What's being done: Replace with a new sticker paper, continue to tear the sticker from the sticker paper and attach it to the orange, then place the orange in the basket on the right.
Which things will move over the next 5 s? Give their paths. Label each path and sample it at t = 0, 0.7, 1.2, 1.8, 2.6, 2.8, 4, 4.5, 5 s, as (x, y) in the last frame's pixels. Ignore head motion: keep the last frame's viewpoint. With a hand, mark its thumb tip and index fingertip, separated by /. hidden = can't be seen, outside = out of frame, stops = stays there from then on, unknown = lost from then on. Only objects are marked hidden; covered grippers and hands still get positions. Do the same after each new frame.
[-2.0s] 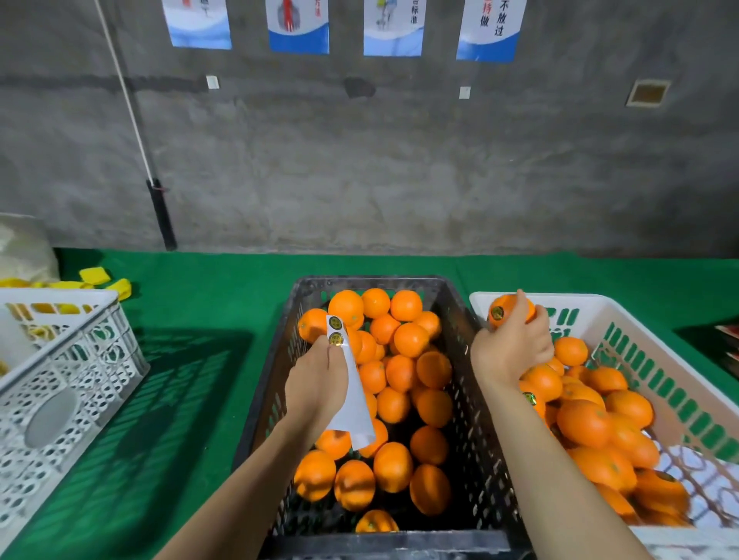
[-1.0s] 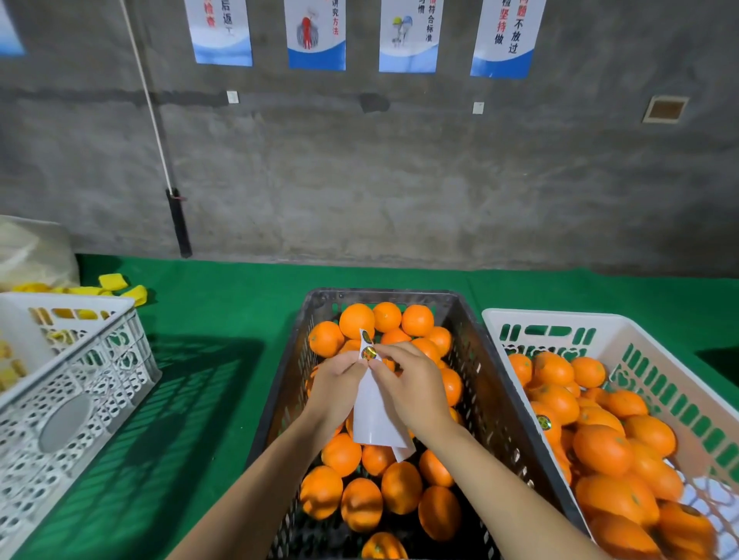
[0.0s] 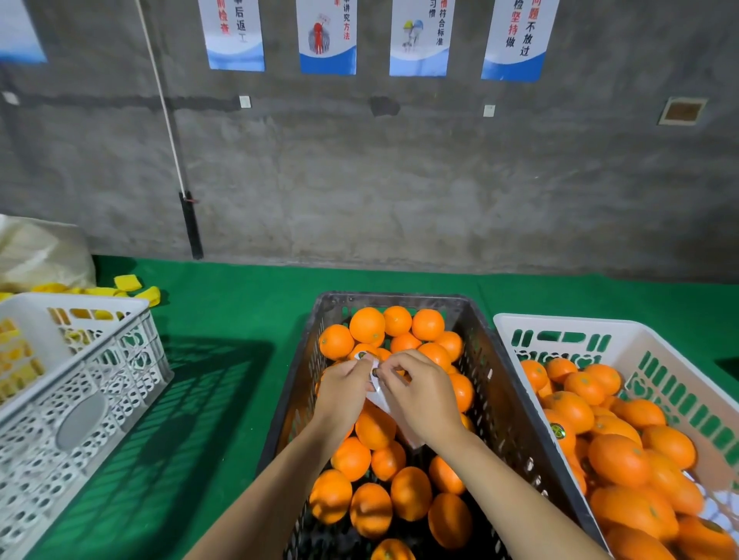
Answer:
white sticker sheet: (380, 395) (362, 391) (373, 403) (370, 405) (371, 406) (372, 365) (369, 404) (388, 422) (380, 424)
orange: (411, 493) (411, 493) (411, 493) (411, 493) (406, 489) (416, 433) (631, 403) stops
round green sticker: (376, 373) (408, 472) (409, 483) (409, 482) (404, 479) (412, 422) (630, 387) stops
round green sticker: hidden hidden hidden hidden hidden hidden (379, 351) (387, 355) (386, 370)
left hand: (367, 354)/(374, 383) (340, 353)/(339, 371) (359, 360)/(359, 378) (361, 362)/(362, 371) (356, 362)/(358, 373) (351, 350)/(356, 361) (372, 358)/(384, 368) (374, 373)/(384, 383) (373, 376)/(388, 370)
right hand: (384, 369)/(379, 376) (415, 466)/(416, 467) (410, 479)/(414, 477) (409, 466)/(420, 473) (415, 510)/(416, 471) (411, 453)/(429, 421) (387, 360)/(387, 346) (386, 368)/(383, 351) (386, 372)/(382, 372)

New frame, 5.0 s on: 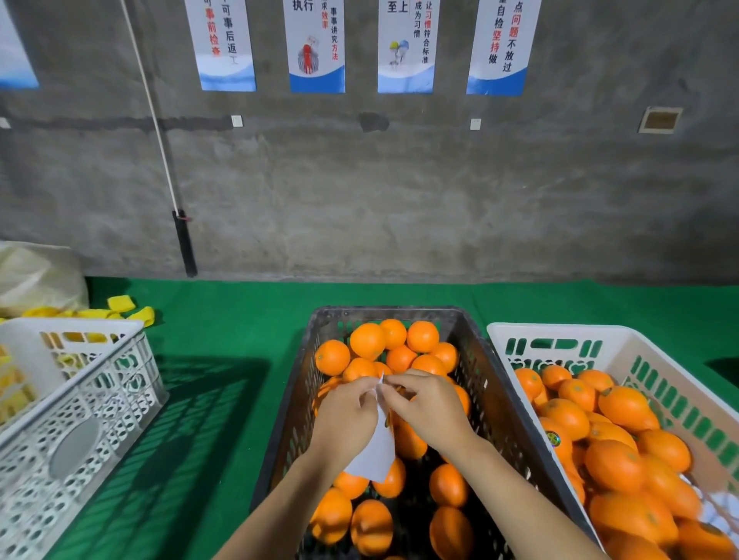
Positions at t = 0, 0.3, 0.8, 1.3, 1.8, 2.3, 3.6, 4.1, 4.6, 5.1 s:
white sticker sheet: (378, 439) (372, 438) (373, 412) (348, 445) (346, 451) (347, 453) (350, 456) (350, 454) (374, 414) (368, 420)
orange: (451, 532) (451, 532) (451, 532) (451, 532) (451, 532) (451, 532) (440, 545) (443, 350) (543, 364) (512, 358)
round green sticker: (382, 383) (382, 381) (400, 360) (420, 455) hidden hidden hidden (454, 342) (558, 368) hidden
left hand: (369, 391)/(384, 383) (371, 391)/(392, 393) (355, 379)/(359, 361) (338, 377)/(339, 358) (357, 372)/(351, 365) (355, 376)/(350, 371) (359, 377)/(355, 377) (357, 373)/(350, 372) (355, 364)/(373, 372) (370, 370)/(378, 387)
right hand: (382, 386)/(378, 386) (382, 387)/(373, 385) (403, 361)/(397, 370) (416, 453)/(427, 452) (442, 501)/(440, 496) (451, 526)/(456, 520) (416, 538)/(443, 506) (457, 337)/(438, 355) (561, 366)/(504, 348) (377, 379)/(376, 359)

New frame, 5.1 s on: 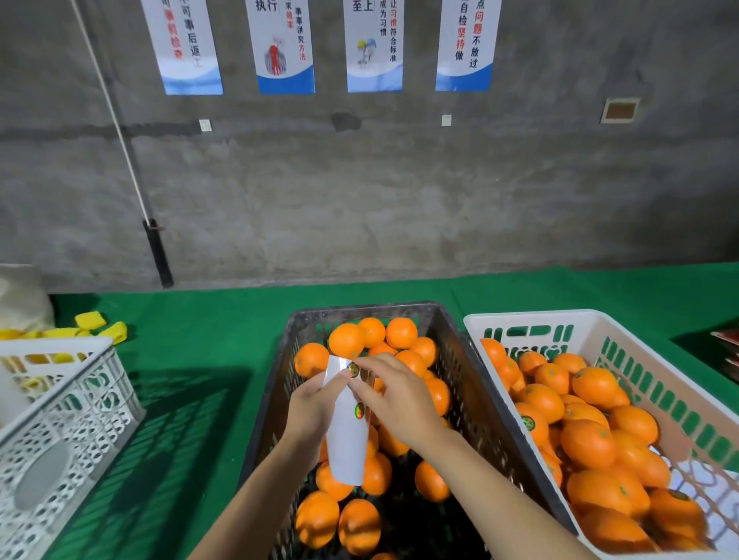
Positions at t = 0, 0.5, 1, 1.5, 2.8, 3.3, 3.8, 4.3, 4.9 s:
white sticker sheet: (348, 420) (358, 438) (352, 434) (359, 439) (326, 421) (329, 425) (329, 424) (330, 426) (342, 432)
orange: (357, 442) (357, 442) (357, 442) (357, 442) (357, 442) (357, 442) (357, 444) (378, 399) (504, 345)
round green sticker: (353, 369) (361, 377) hidden hidden hidden (356, 434) (358, 436) (372, 391) hidden
left hand: (347, 370)/(356, 386) (344, 382)/(340, 404) (352, 382)/(353, 405) (355, 388)/(349, 409) (287, 375)/(299, 372) (289, 376)/(300, 369) (291, 378)/(302, 374) (296, 375)/(302, 366) (322, 382)/(318, 392)
right hand: (354, 378)/(352, 359) (354, 384)/(355, 366) (358, 379)/(352, 383) (359, 382)/(352, 390) (367, 419)/(375, 427) (361, 439)/(366, 448) (359, 471)/(360, 417) (371, 419)/(392, 395) (513, 342)/(463, 339)

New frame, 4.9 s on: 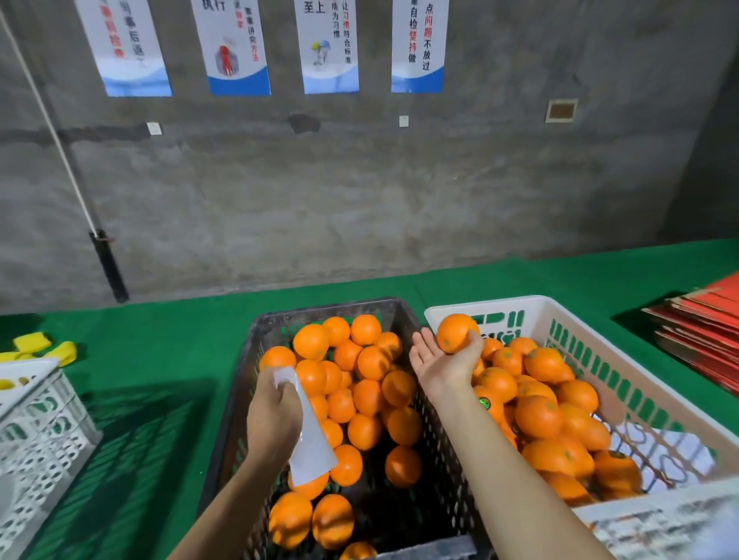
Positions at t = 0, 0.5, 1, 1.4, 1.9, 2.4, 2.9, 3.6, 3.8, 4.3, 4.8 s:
white sticker sheet: (307, 430) (310, 441) (332, 410) (343, 405) (343, 407) (346, 405) (341, 409) (362, 425) (361, 420) (353, 416) (349, 420)
orange: (457, 333) (486, 353) stops
round green sticker: hidden hidden hidden hidden hidden hidden hidden (300, 387) (304, 361) (310, 335) (307, 337)
left hand: (286, 382)/(282, 393) (313, 390)/(319, 392) (305, 376)/(298, 371) (332, 389)/(327, 372) (329, 394)/(330, 391) (334, 391)/(330, 382) (330, 392)/(326, 400) (292, 390)/(294, 392) (296, 366)/(293, 378) (302, 339)/(298, 351) (302, 335)/(293, 339)
right hand: (466, 329)/(422, 331) (338, 377)/(329, 364) (340, 375)/(341, 388) (344, 372)/(360, 389) (344, 379)/(360, 389) (345, 379)/(358, 391) (344, 378)/(358, 388) (368, 378)/(374, 393) (365, 380)/(375, 394) (356, 379)/(363, 393) (350, 384)/(359, 397)

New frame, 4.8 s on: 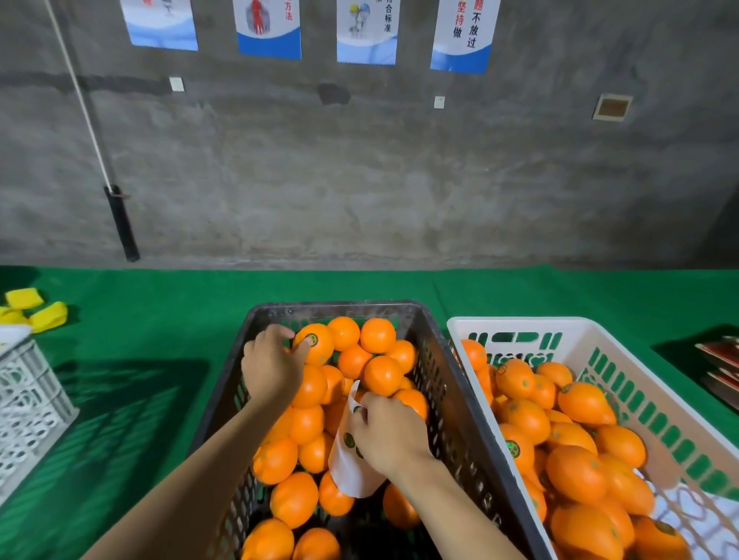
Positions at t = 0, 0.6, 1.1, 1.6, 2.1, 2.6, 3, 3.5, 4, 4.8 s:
white sticker sheet: (350, 450) (342, 460) (331, 454) (314, 491) (297, 491) (309, 415) (306, 405) (311, 415) (308, 424) (299, 438)
yellowish orange: (314, 344) (317, 344) (324, 360) (314, 393) (319, 397) (496, 354) (559, 416) stops
left hand: (305, 337)/(293, 340) (321, 356)/(297, 330) (311, 349)/(334, 358) (306, 378)/(318, 377) (332, 403)/(327, 380) (303, 408)/(312, 373) (296, 404)/(314, 378) (312, 414)/(323, 398) (312, 398)/(320, 401) (301, 401)/(303, 406)
right hand: (355, 406)/(364, 424) (346, 414)/(352, 430) (354, 398)/(358, 408) (334, 409)/(327, 402) (298, 421)/(311, 387) (505, 349)/(456, 347) (457, 350)/(436, 352) (320, 409)/(331, 375) (325, 405)/(323, 436) (316, 417)/(310, 413)

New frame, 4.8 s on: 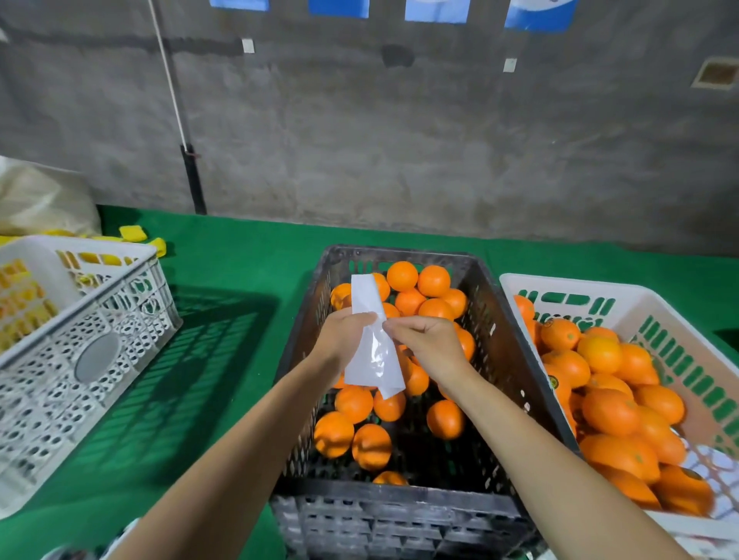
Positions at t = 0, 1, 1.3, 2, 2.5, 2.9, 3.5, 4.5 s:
white sticker sheet: (372, 341) (373, 331) (373, 328) (367, 329) (368, 334) (370, 335) (353, 313) (381, 334)
orange: (372, 447) (372, 447) (372, 447) (372, 447) (372, 447) (377, 448) (451, 304) (544, 331)
round green sticker: hidden hidden (404, 312) (369, 442) (379, 444) (412, 388) (462, 304) hidden
left hand: (373, 315)/(375, 318) (372, 314)/(383, 312) (358, 311)/(371, 311) (357, 314)/(358, 324) (360, 317)/(359, 328) (361, 319)/(360, 329) (346, 302)/(351, 313) (368, 330)/(378, 331)
right hand: (388, 324)/(383, 321) (391, 318)/(385, 320) (409, 312)/(400, 325) (370, 443)/(370, 440) (377, 445)/(378, 423) (385, 464)/(381, 434) (435, 294)/(453, 301) (427, 306)/(416, 284)

